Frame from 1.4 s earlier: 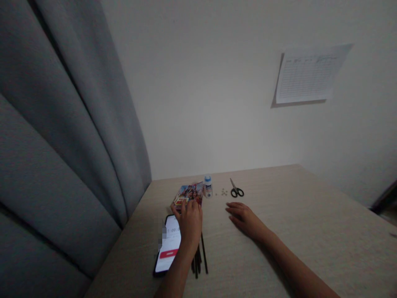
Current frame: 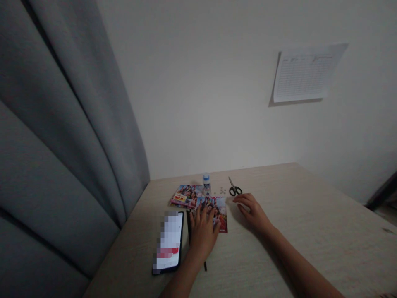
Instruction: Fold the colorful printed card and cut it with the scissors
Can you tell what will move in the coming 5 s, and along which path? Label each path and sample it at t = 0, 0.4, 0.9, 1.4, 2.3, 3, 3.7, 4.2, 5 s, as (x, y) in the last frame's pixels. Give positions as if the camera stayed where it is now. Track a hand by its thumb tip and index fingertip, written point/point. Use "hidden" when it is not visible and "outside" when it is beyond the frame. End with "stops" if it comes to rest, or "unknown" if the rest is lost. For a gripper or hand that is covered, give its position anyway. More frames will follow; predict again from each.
colorful printed card: (212, 214) (217, 218) (221, 219) (222, 219) (224, 220) (228, 218) stops
left hand: (218, 221)/(215, 209) (224, 229)/(225, 215) (224, 231)/(219, 211) (224, 231)/(219, 212) (225, 227)/(219, 209) (221, 227)/(215, 209) (217, 228)/(209, 209) (224, 235)/(222, 217) (222, 230)/(222, 217)
right hand: (239, 206)/(232, 203) (229, 217)/(221, 205) (229, 223)/(222, 209) (232, 223)/(229, 205) (229, 222)/(223, 208) (235, 218)/(234, 202) (240, 214)/(239, 199) (238, 229)/(230, 212) (240, 231)/(232, 215)

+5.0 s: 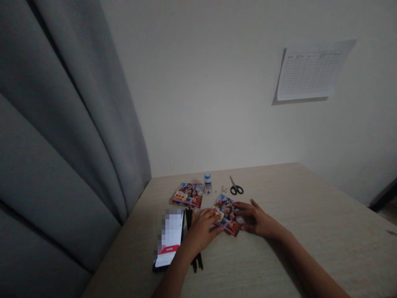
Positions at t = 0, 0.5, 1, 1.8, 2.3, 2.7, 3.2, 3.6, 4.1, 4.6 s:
left hand: (223, 229)/(222, 216) (219, 221)/(221, 218) (216, 221)/(224, 208) (218, 223)/(221, 213) (219, 222)/(221, 212) (219, 219)/(221, 212) stops
right hand: (241, 230)/(233, 214) (238, 219)/(233, 215) (236, 213)/(236, 215) stops

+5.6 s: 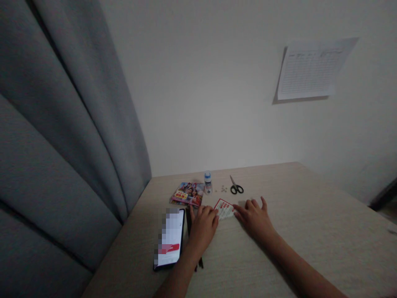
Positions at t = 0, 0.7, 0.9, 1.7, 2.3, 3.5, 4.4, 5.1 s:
left hand: (217, 217)/(220, 212) (217, 217)/(220, 211) (217, 217)/(221, 211) (218, 216)/(222, 211) (221, 213)/(224, 207) (222, 213)/(226, 203) (226, 214)/(225, 202) (225, 215)/(225, 201)

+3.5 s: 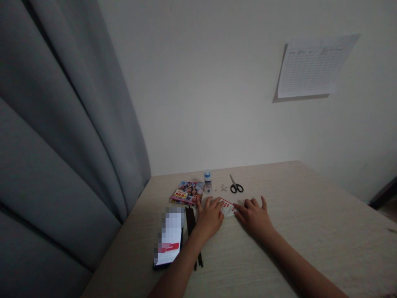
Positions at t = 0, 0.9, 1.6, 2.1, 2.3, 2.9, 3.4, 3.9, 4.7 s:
right hand: (236, 212)/(234, 206) (232, 212)/(235, 205) (233, 213)/(238, 198) (240, 212)/(243, 197) (243, 212)/(246, 196) (252, 211)/(250, 193) (243, 209)/(236, 206) (230, 216)/(235, 205) (242, 213)/(238, 200)

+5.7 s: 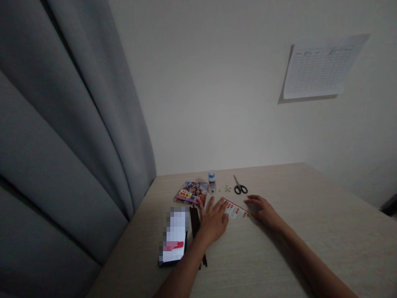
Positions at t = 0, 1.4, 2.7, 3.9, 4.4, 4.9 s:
left hand: (229, 214)/(228, 202) (231, 218)/(228, 203) (210, 220)/(211, 205) (217, 219)/(221, 208) (227, 217)/(222, 208) (227, 217)/(221, 208)
right hand: (257, 214)/(245, 203) (236, 217)/(231, 203) (237, 216)/(232, 204) (237, 216)/(233, 209) (234, 217)/(235, 208) (239, 217)/(236, 207)

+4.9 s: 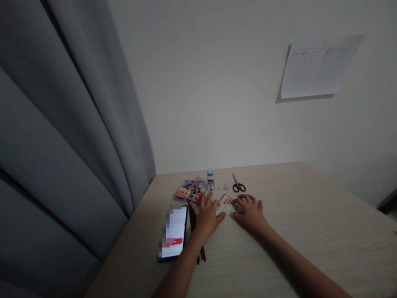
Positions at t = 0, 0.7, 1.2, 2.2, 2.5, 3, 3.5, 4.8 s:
left hand: (225, 214)/(219, 205) (224, 214)/(219, 206) (224, 214)/(219, 206) (225, 214)/(220, 205) (227, 213)/(220, 205) (228, 214)/(220, 204) (224, 215)/(217, 202) (207, 214)/(201, 197)
right hand: (236, 214)/(233, 204) (243, 211)/(240, 202) (244, 210)/(243, 202) (235, 211)/(231, 203) stops

